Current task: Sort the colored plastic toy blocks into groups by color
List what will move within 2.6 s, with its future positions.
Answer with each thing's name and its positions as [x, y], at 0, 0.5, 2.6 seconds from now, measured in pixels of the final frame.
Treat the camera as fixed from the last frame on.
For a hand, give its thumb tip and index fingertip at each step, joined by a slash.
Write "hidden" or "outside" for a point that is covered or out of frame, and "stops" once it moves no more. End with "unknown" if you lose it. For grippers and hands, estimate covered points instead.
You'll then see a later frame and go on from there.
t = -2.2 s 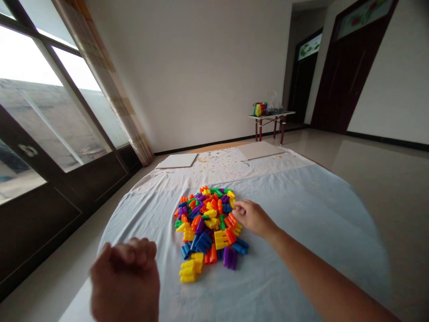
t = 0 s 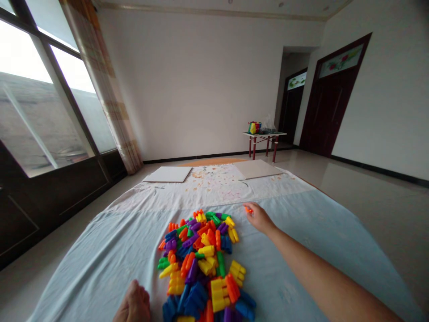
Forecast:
orange toy block: hidden [229, 235] [266, 208]
right hand: [248, 214]/[241, 206] [226, 245]/[222, 231] [266, 211]/[260, 201]

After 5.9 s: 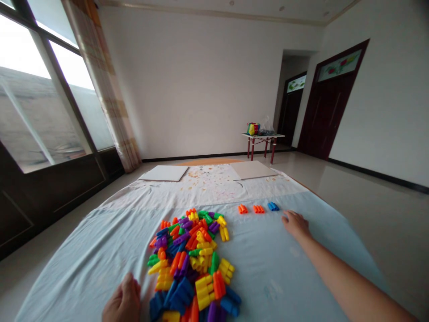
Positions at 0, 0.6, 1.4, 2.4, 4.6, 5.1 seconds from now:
yellow toy block: [204, 291] [204, 291] [204, 291] [233, 251] [285, 228] [286, 225]
right hand: [283, 217]/[281, 212] [210, 240]/[205, 227] [203, 276]/[200, 263] [235, 256]/[226, 252] [283, 234]/[284, 221] [286, 229]/[287, 218]

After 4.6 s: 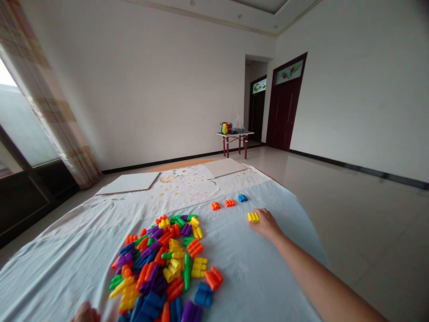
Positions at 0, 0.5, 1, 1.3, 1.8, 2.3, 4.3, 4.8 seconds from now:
blue toy block: [152, 307] [152, 307] [152, 307] [152, 307] [152, 307] [161, 309] [251, 197] [252, 195]
right hand: [252, 222]/[253, 211] [255, 217]/[255, 207] [255, 214]/[257, 206] [242, 216]/[239, 209] outside/[140, 304] outside/[151, 301] [253, 199]/[249, 196] [258, 197]/[254, 194]

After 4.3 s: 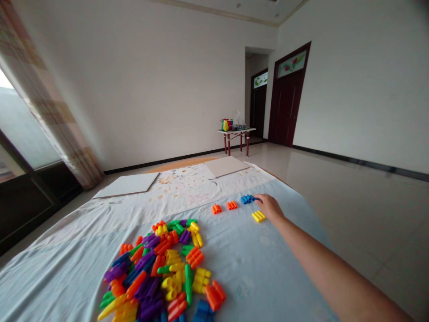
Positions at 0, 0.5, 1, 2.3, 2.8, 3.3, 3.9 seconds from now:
orange toy block: [194, 258] [194, 258] [194, 258] [225, 241] [234, 202] [232, 205] [231, 205]
right hand: [257, 201]/[253, 197] [261, 198]/[257, 194] [260, 200]/[258, 199] [227, 247]/[224, 237] [231, 205]/[236, 199] [230, 203]/[230, 202] [172, 307]/[163, 286]

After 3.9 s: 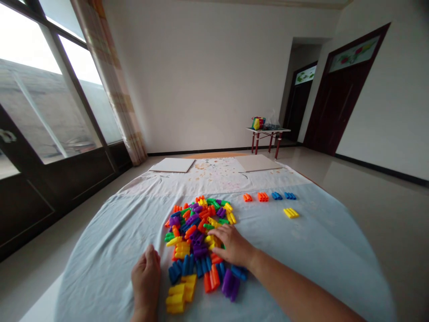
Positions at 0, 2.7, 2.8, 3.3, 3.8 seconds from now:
yellow toy block: [213, 241] [305, 210] stops
green toy block: [228, 237] [228, 237] [228, 237] [239, 245] [238, 240]
right hand: [214, 253]/[207, 237] [263, 217]/[257, 212] [246, 230]/[241, 226] [244, 251]/[237, 240] [239, 244]/[236, 239]

